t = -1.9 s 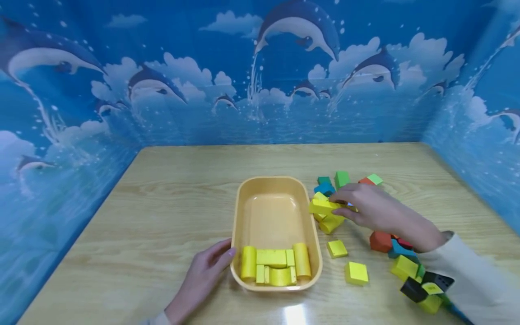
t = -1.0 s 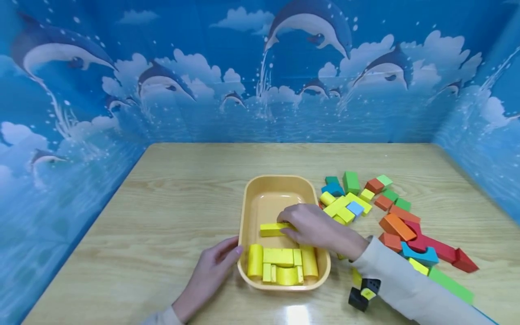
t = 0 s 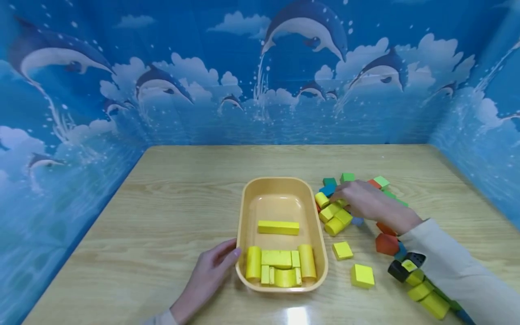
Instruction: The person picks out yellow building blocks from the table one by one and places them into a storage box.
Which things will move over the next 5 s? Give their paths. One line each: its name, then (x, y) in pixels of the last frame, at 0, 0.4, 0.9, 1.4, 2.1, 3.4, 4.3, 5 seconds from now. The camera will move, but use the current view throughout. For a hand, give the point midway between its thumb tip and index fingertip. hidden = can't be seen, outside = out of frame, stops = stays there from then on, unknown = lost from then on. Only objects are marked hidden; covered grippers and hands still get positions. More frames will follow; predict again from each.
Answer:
long thick yellow block: (331, 210) (332, 209) (298, 213) (280, 236) (280, 244) stops
right hand: (336, 207) (336, 207) (302, 221) (286, 246) (281, 235) (287, 233) (295, 220) (346, 266)

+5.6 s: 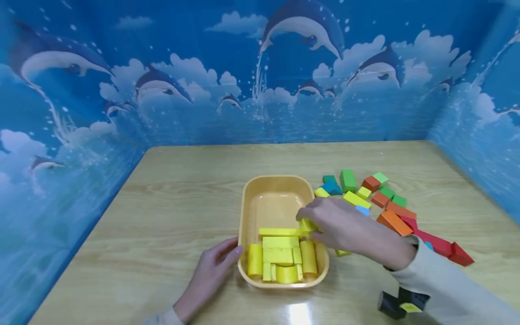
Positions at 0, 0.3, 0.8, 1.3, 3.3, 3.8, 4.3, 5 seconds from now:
flat yellow square block: (342, 252) (342, 252) (342, 252) (342, 252) (342, 252) (341, 245) (324, 207) (247, 226)
right hand: (306, 229) (307, 230) (304, 230) (302, 235) (332, 200) (335, 243) (314, 215) (243, 229)

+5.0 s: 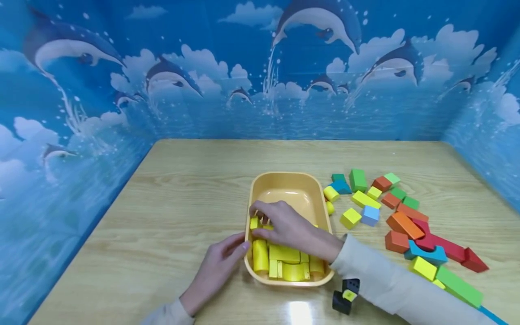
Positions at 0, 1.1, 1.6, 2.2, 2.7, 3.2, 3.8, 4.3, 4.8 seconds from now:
yellow rectangular block: (366, 200) (366, 200) (366, 200) (365, 200) (364, 199) (336, 191) (267, 220) (271, 221) (271, 221)
right hand: (250, 226) (258, 254) (261, 263) (326, 195) (362, 203) (333, 195) (266, 217) (285, 199) (342, 221)

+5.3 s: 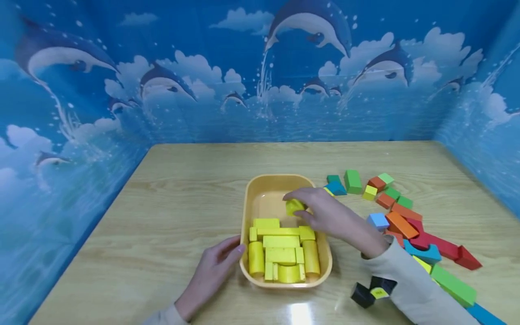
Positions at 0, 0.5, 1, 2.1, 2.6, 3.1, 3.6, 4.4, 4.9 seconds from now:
yellow cube: (295, 208) (286, 220) stops
short yellow cylinder: (325, 195) (325, 195) (325, 195) (305, 204) (301, 220) (305, 220) stops
small yellow cube: (370, 192) (370, 192) (370, 192) (370, 192) (370, 192) (367, 191) (369, 194) (308, 212) (302, 206)
right hand: (290, 208) (277, 216) (329, 182) (302, 205) (298, 210) (359, 192) (368, 193) (305, 213) (299, 205)

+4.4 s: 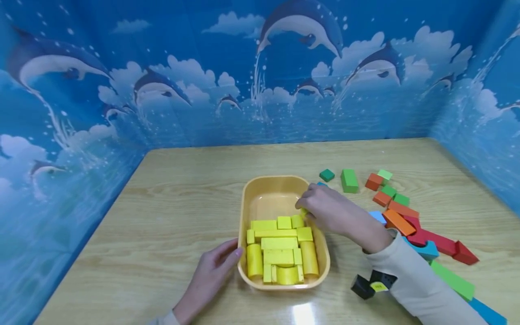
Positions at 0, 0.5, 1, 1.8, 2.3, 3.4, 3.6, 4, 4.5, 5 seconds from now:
yellow cube: (412, 264) (412, 264) (412, 264) (414, 261) (397, 243) (289, 213) stops
small thin yellow block: (421, 282) (421, 282) (421, 282) (421, 282) (421, 282) (421, 282) (421, 282) (421, 282) (423, 284) (384, 270)
chunky yellow block: hidden hidden hidden (441, 297) (441, 297) hidden hidden hidden (441, 298) (397, 279)
right hand: (302, 214) (296, 205) (300, 209) (402, 264) (386, 244) (283, 213) (285, 210) (330, 203) (429, 303) (389, 284)

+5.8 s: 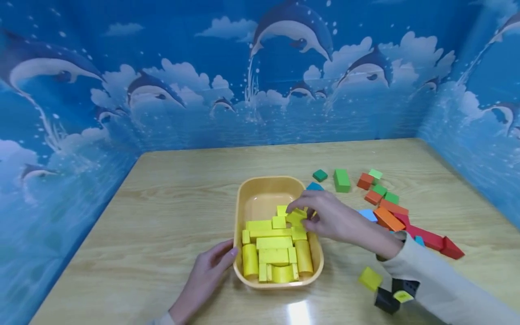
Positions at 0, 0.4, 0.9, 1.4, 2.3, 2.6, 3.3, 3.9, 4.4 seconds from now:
chunky yellow block: (371, 279) (371, 279) (371, 279) (371, 279) (371, 279) (371, 279) (371, 279) (367, 276) (313, 217)
right hand: (294, 218) (285, 221) (285, 222) (285, 222) (285, 215) (285, 205) (295, 203) (357, 284) (309, 222)

